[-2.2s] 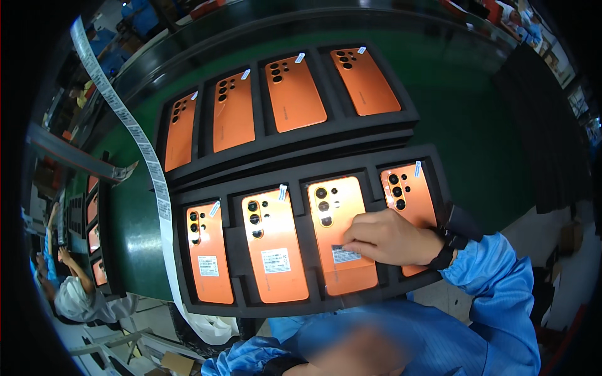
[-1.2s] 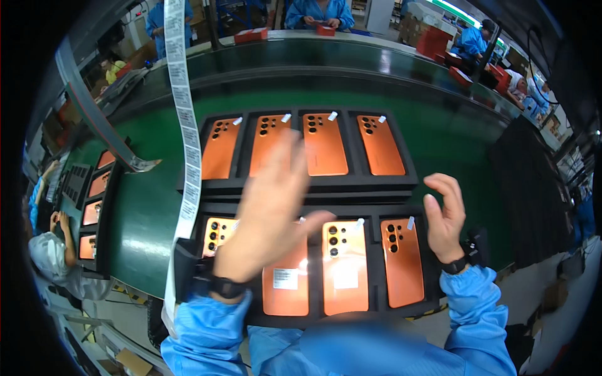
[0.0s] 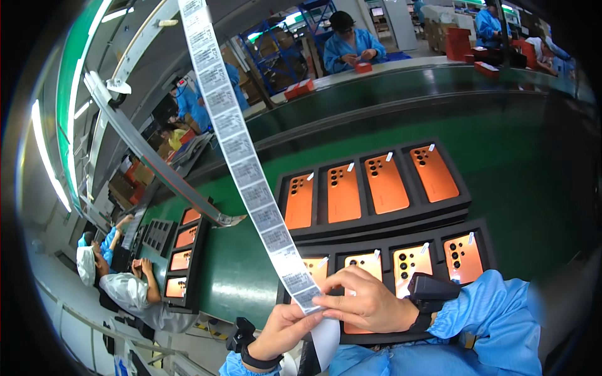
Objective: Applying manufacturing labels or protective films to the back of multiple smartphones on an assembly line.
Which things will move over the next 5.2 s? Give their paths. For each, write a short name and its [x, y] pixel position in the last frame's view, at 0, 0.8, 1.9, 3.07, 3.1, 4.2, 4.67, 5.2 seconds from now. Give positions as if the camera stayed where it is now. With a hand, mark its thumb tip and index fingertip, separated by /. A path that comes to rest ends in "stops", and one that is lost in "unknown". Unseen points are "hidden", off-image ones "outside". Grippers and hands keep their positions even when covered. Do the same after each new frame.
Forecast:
long strip of barcode labels: [246, 174] [274, 180] [303, 203] stops
small barcode label: [309, 299] [336, 324] [494, 230] [490, 244] [487, 250] [463, 294] stops
clear protective film with tab: [464, 258] [464, 258] [467, 271] [472, 275] [472, 289] [471, 324] stops
left hand: [318, 319]/[328, 314] [286, 276]/[295, 291] [478, 250]/[474, 243] [464, 306]/[463, 298] [462, 319]/[461, 311] outside/[479, 363] stops
right hand: [326, 316]/[315, 300] [356, 331]/[345, 326] [500, 227]/[502, 225] [498, 244]/[499, 237] [495, 247]/[496, 240] [464, 286]/[468, 285] stops

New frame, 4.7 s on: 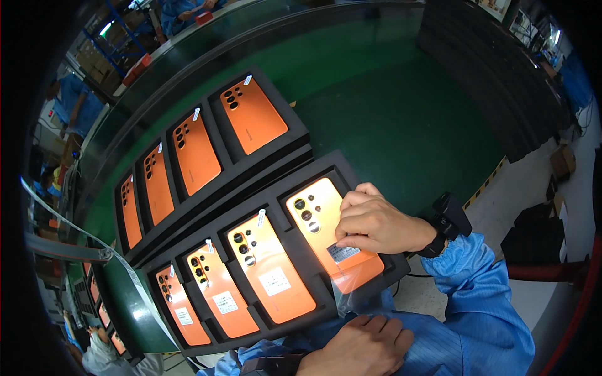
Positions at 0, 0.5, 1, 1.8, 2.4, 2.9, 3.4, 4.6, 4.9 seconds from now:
clear protective film with tab: [362, 296] [362, 296] [362, 294] [367, 289] [362, 277] [362, 282] [342, 235] [346, 214] [346, 214]
left hand: [398, 356]/[393, 341] [399, 355]/[392, 342] [398, 353]/[393, 340] [403, 348]/[395, 338] [398, 333]/[393, 320] [410, 334]/[401, 330] [406, 339]/[394, 337] [136, 265]/[124, 257] [139, 233]/[140, 225]
right hand: [340, 244]/[346, 238] [339, 244]/[345, 238] [339, 245]/[344, 240] [348, 248]/[348, 240] [352, 247]/[354, 243] [331, 250]/[300, 198] [345, 225]/[322, 208] [281, 114]/[300, 86] [287, 118]/[290, 104]

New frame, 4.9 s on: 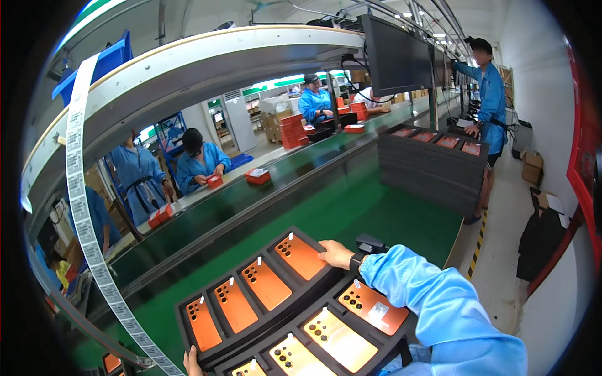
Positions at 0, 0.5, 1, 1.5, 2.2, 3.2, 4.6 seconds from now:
black foam tray of four orange phones: [256, 294] [290, 330] [316, 340] [313, 342] [319, 344] stops
left hand: [193, 347]/[189, 344] outside outside outside [229, 373]/[223, 360] [212, 375]/[195, 359] [150, 374]/[121, 356]
right hand: [317, 256]/[315, 247] [385, 282]/[375, 263] [401, 282]/[393, 268] [396, 278]/[389, 263] [283, 371]/[271, 363] [282, 375]/[277, 372] [237, 366]/[228, 364]

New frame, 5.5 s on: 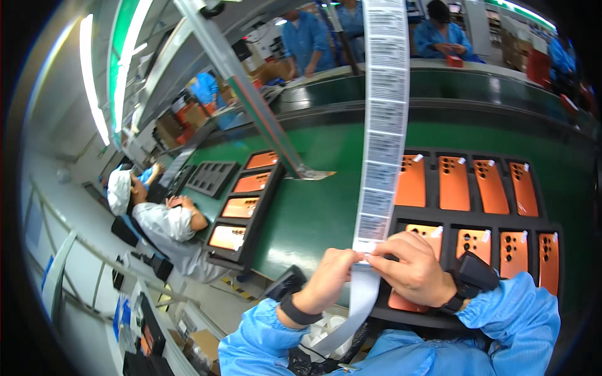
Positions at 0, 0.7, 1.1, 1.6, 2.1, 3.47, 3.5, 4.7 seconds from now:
long strip of barcode labels: [383, 160] [393, 202] stops
small barcode label: [369, 248] [448, 253] [460, 246] [458, 242] [452, 245] [456, 235] [455, 236] [406, 273]
clear protective film with tab: [414, 268] [414, 268] [414, 268] [414, 268] [415, 275] [409, 272] [405, 281] [391, 326]
left hand: [356, 254]/[368, 257] [354, 258]/[345, 225] [421, 256]/[421, 241] [433, 262]/[432, 225] [437, 260]/[433, 225] [406, 276]/[410, 272] [398, 290]/[404, 287] [392, 369]/[400, 365]
right hand: [379, 268]/[371, 259] [453, 263]/[451, 250] [471, 250]/[474, 240] [464, 243]/[466, 237] [461, 244]/[461, 238] [461, 240]/[460, 235] [460, 242]/[459, 237] [408, 273]/[413, 273]

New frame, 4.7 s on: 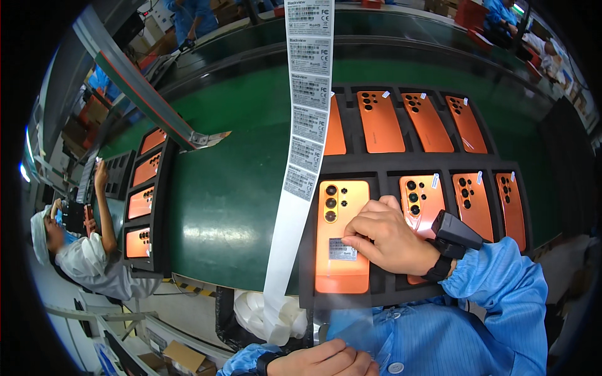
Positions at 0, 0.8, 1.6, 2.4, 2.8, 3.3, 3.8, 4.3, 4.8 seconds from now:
long strip of barcode labels: [305, 155] [305, 155] [305, 155] [305, 155] [305, 155] [230, 25] outside [189, 29] [307, 33]
small barcode label: hidden hidden hidden hidden hidden [273, 212] [262, 240] [454, 192] [476, 179]
clear protective film with tab: [343, 315] [344, 314] [343, 312] [350, 240] [356, 230] stops
clear protective film with tab: [423, 224] [423, 224] [423, 224] [423, 224] [423, 224] [423, 224] [423, 224] [423, 224] [411, 229]
left hand: [363, 368]/[371, 365] [363, 366]/[370, 362] [364, 362]/[371, 360] [348, 209]/[371, 189] [287, 152]/[252, 118] [278, 237]/[291, 227] [234, 236]/[251, 228] [258, 249]/[242, 265] [417, 194]/[422, 181]
right hand: [346, 241]/[352, 239] [346, 241]/[351, 238] [346, 253]/[349, 234] [391, 167]/[382, 147] [377, 185]/[376, 174] [298, 238]/[295, 216] [295, 273]/[283, 261] [459, 206]/[473, 180] [486, 187]/[494, 180]

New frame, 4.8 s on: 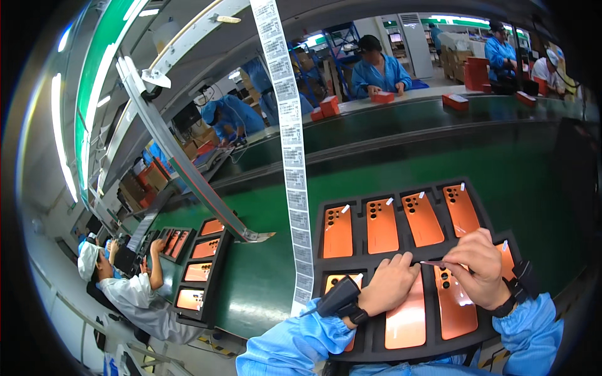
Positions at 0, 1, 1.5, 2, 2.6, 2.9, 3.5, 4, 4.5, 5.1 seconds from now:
small barcode label: [432, 263] [437, 249] [419, 281] [404, 308] [403, 309] stops
clear protective film with tab: [405, 305] [401, 305] [400, 340] [399, 356] [399, 355] [399, 355] [400, 352] [400, 350] [403, 328] [405, 300]
left hand: [408, 278]/[414, 267] [410, 270]/[413, 263] [397, 364]/[403, 354] outside outside stops
right hand: [444, 267]/[448, 261] [444, 257]/[444, 252] [423, 285]/[422, 281] [404, 312]/[411, 311] [404, 312]/[412, 310] [405, 311]/[413, 310] [405, 312]/[412, 311] [405, 312]/[412, 311] [400, 317]/[398, 280] [428, 271]/[423, 256]

